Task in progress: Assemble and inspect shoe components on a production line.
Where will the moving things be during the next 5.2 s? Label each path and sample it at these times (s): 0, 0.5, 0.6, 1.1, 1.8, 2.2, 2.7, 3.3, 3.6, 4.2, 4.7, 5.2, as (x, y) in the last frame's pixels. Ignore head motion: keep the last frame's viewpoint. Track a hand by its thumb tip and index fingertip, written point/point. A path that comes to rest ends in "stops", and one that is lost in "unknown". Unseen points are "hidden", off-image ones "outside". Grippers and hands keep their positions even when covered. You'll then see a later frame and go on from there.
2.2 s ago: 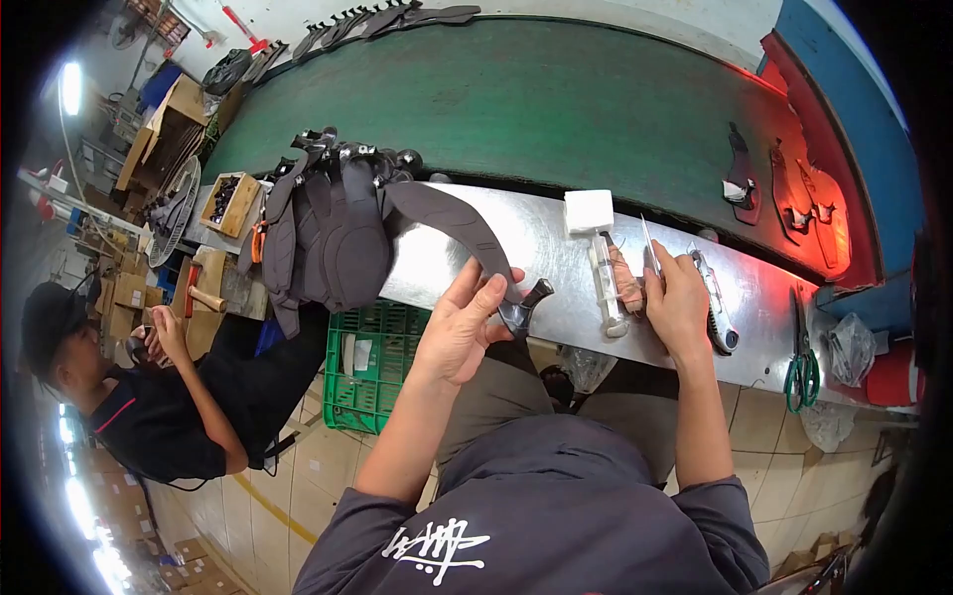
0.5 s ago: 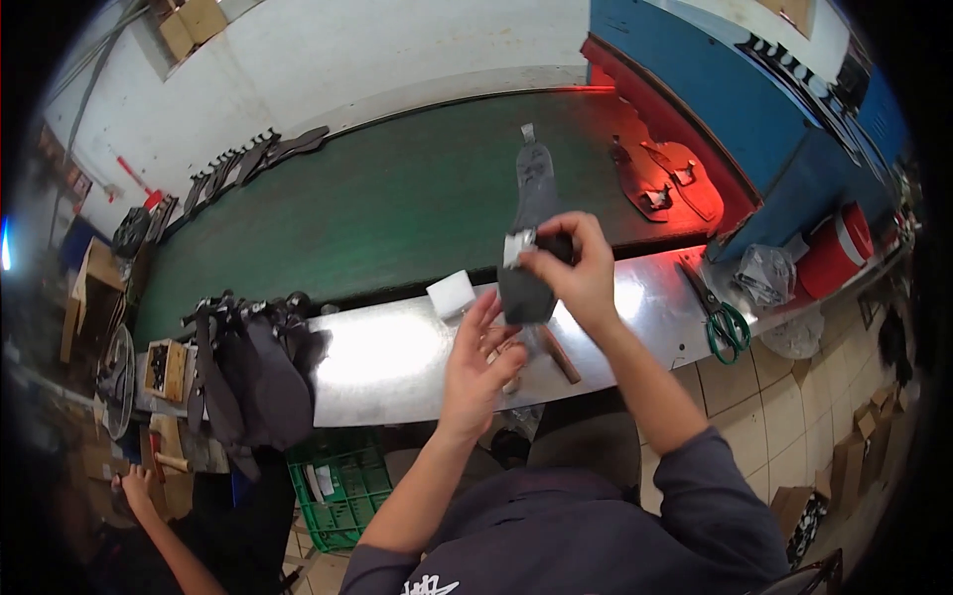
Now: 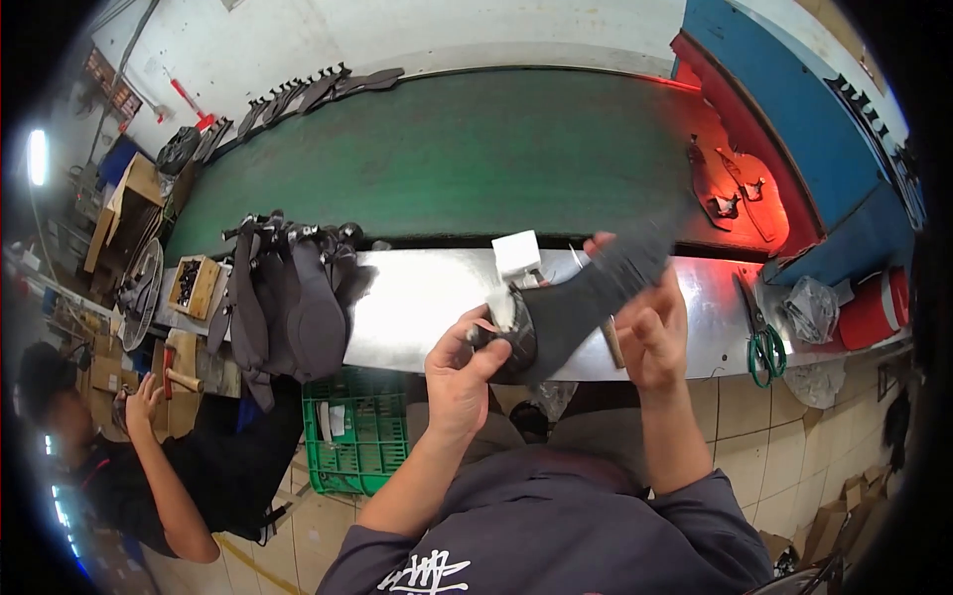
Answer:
dark rubber shoe sole: (584, 297) (580, 352) (566, 367) (558, 382) (521, 399) (522, 402) (522, 406) (521, 418) (519, 419) (525, 407) stops
black high heel block: (500, 327) (495, 357) (498, 359) (495, 366) (470, 391) (472, 396) (476, 398) (479, 408) (485, 412) (498, 400) stops
left hand: (503, 350)/(491, 326) (487, 387)/(481, 359) (487, 387)/(478, 358) (481, 394)/(482, 363) (454, 398)/(453, 367) (459, 406)/(460, 375) (463, 415)/(463, 382) (469, 425)/(478, 395) (470, 429)/(487, 396) (482, 406)/(496, 371) (486, 412)/(500, 375) (490, 405)/(502, 372)
right hand: (624, 318)/(632, 248) (548, 379)/(551, 337) (541, 375)/(538, 366) (539, 369)/(536, 366) (521, 423)/(512, 374) (526, 421)/(513, 386) (528, 422)/(515, 390) (524, 426)/(510, 393) (522, 427)/(508, 396) (526, 415)/(520, 404) (530, 432)/(518, 419) (522, 432)/(520, 413)

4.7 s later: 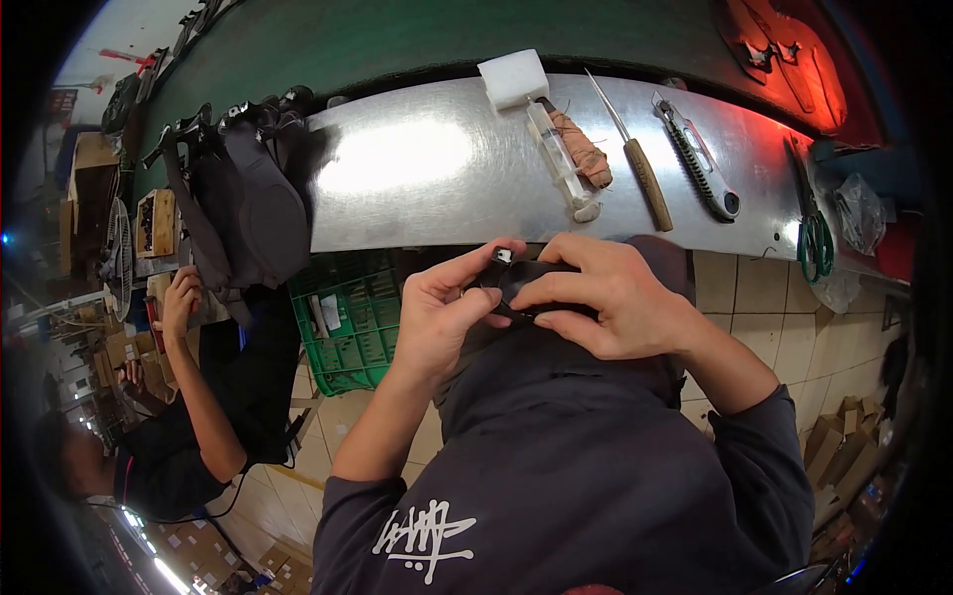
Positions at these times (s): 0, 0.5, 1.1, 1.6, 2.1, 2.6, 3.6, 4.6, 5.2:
wooden-handled awl: (631, 149) (631, 149) (631, 149) (631, 149) (631, 149) (631, 149) (491, 245) (482, 280) (483, 281)
dark rubber shoe sole: (548, 286) (551, 280) (569, 296) (567, 305) (569, 314) (377, 149) (463, 178) (495, 166) (412, 166)
black high heel block: (503, 277) (505, 270) (501, 294) (506, 304) (503, 315) (364, 287) (424, 287) (416, 296) (395, 286)
left hand: (493, 292)/(507, 241) (498, 284)/(510, 236) (491, 284)/(519, 254) (513, 291)/(528, 275) (515, 307)/(525, 298) (344, 264)/(349, 228) (389, 241)/(416, 238) (341, 234)/(398, 263) (331, 236)/(378, 250)
right hand: (554, 320)/(537, 304) (542, 320)/(539, 297) (558, 306)/(561, 284) (552, 307)/(565, 299) (549, 319)/(551, 305) (636, 124)/(635, 94) (504, 264)/(468, 230) (480, 303)/(473, 290) (478, 307)/(483, 303)

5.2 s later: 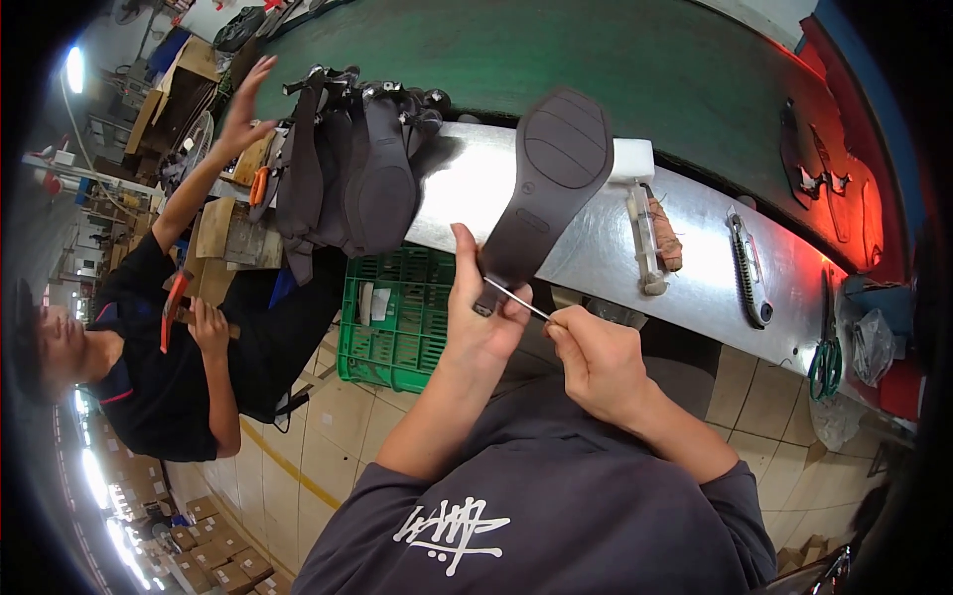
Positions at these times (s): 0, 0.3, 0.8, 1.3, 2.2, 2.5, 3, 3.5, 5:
wooden-handled awl: (549, 318) (540, 323) (520, 359) (724, 242) (715, 246) stops
dark rubber shoe sole: (541, 201) (564, 209) (540, 204) (296, 58) hidden hidden hidden hidden hidden
black high heel block: (490, 293) (492, 302) (487, 278) (280, 134) hidden hidden hidden hidden hidden
dark rubber shoe sole: (795, 153) (795, 153) (795, 153) (795, 153) (784, 149) (778, 128) (704, 172) (716, 291) (612, 332)
black high heel block: (807, 183) (807, 183) (807, 183) (807, 183) (788, 177) (776, 147) (709, 190) (591, 316) (564, 309)
left hand: (448, 230)/(489, 257) (459, 230)/(504, 260) (447, 218)/(488, 242) (261, 132)/(267, 122) (297, 169)/(291, 161) (315, 206)/(314, 191) (712, 295)/(685, 186) (575, 323)/(583, 292) (553, 334)/(557, 291)
right hand: (552, 334)/(559, 331) (539, 336)/(549, 335) (532, 373)/(533, 372) (722, 244)/(722, 232) (795, 172)/(805, 159) (768, 147)/(784, 150) (692, 228)/(716, 206) (707, 305)/(728, 269) (612, 353)/(614, 303)

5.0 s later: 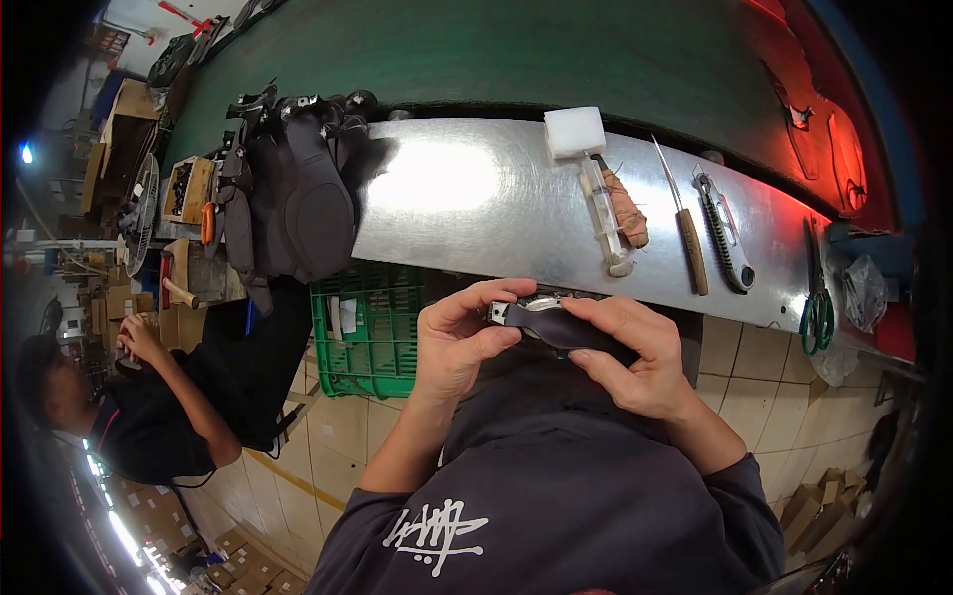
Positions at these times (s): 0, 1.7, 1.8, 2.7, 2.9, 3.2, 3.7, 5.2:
dark rubber shoe sole: (576, 332) (580, 325) (581, 326) (584, 337) (586, 336) (576, 343) (588, 346) (579, 370)
black high heel block: (520, 315) (548, 319) (548, 320) (550, 320) (550, 320) (539, 327) (537, 338) (521, 349)
left hand: (514, 341)/(510, 295) (521, 330)/(539, 284) (521, 329)/(539, 284) (537, 331)/(551, 285) (529, 332)/(550, 288) (518, 300)/(537, 274) (521, 322)/(549, 310) (493, 343)/(502, 333)
right hand: (580, 353)/(573, 301) (574, 341)/(568, 329) (574, 341)/(567, 329) (574, 365)/(575, 348) (569, 368)/(573, 353) (571, 358)/(567, 333) (570, 347)/(586, 340) (576, 337)/(584, 337)

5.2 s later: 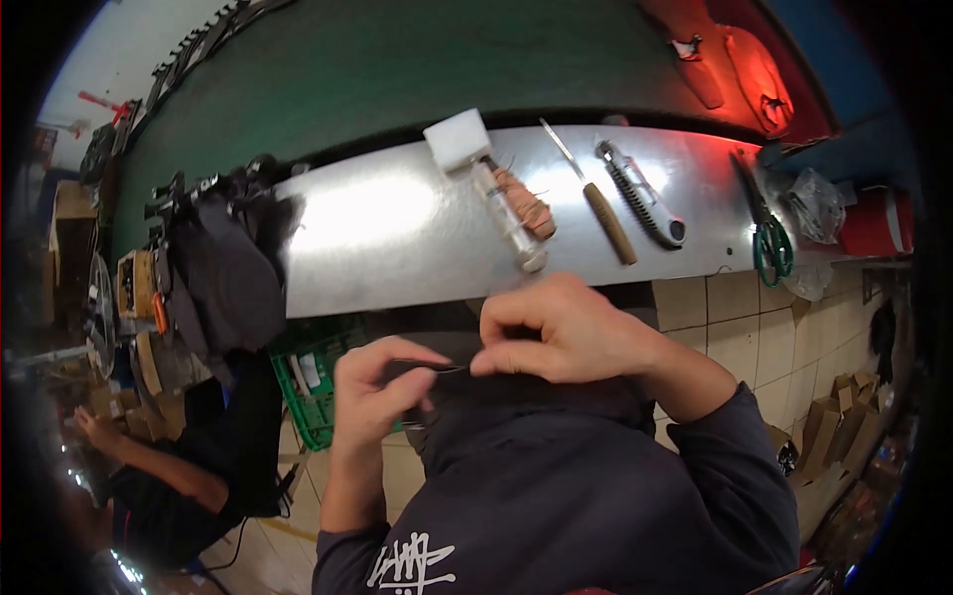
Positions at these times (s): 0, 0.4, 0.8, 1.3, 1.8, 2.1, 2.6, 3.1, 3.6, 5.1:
wooden-handled awl: (590, 190) (572, 175) (457, 347) (490, 301) (502, 315) (494, 311) (474, 323) (462, 337) (470, 261) (575, 170)
dark rubber shoe sole: (484, 387) (339, 224) (374, 208) (483, 219) (503, 231) (485, 239) (434, 203) (393, 164) (490, 183) hidden
black high heel block: (427, 378) (335, 321) (352, 351) (426, 330) (411, 320) (392, 323) (385, 306) (409, 317) (455, 272) hidden
left hand: (418, 372)/(426, 360) (312, 313)/(323, 291) (318, 309)/(331, 297) (397, 274)/(423, 269) (324, 284)/(431, 281) (278, 312)/(412, 281) (291, 253)/(375, 263) (322, 247)/(386, 241) (441, 221)/(463, 195) (129, 231)/(131, 223)
right hand: (495, 347)/(505, 344) (582, 193)/(573, 158) (491, 349)/(440, 295) (511, 323)/(478, 283) (505, 326)/(479, 261) (508, 320)/(487, 309) (495, 338)/(478, 338) (473, 354)/(474, 349) (457, 311)/(438, 236) (798, 86)/(807, 56)

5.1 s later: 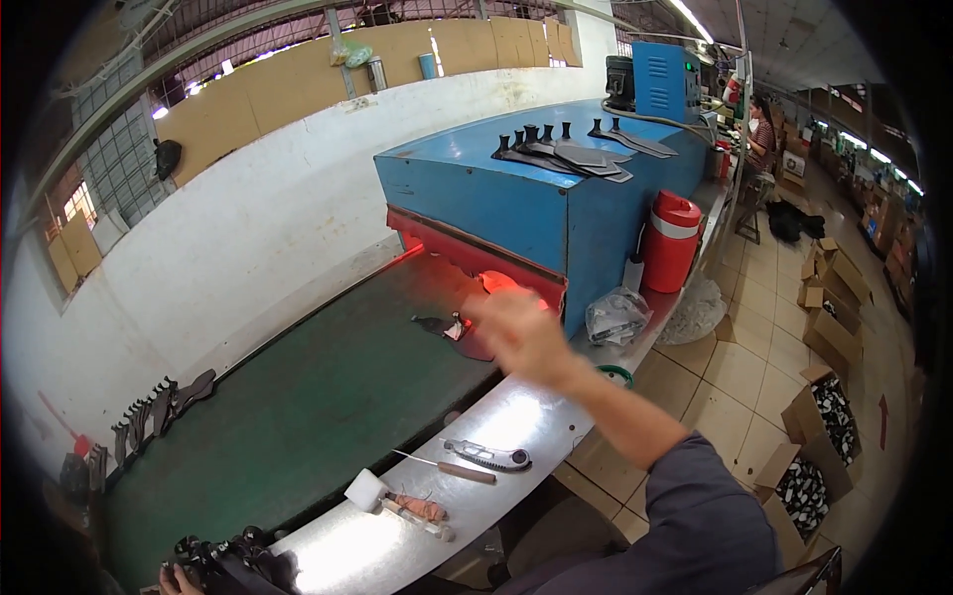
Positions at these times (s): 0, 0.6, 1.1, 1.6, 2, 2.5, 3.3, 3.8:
dark sole with attached heel: (587, 153) (591, 155) (586, 130) (383, 506) (395, 581) (398, 588) outside outside
left hand: (169, 564)/(166, 559) (162, 559)/(162, 555) (177, 575)/(169, 578) (278, 564)/(259, 506) (325, 567)/(323, 541) (340, 570)/(338, 543) (360, 570)/(364, 561) (353, 573)/(368, 565)
right hand: (492, 331)/(481, 308) (580, 156)/(610, 155) (584, 124)/(603, 102) (483, 497)/(445, 459) outside/(424, 580) outside/(435, 594) outside outside

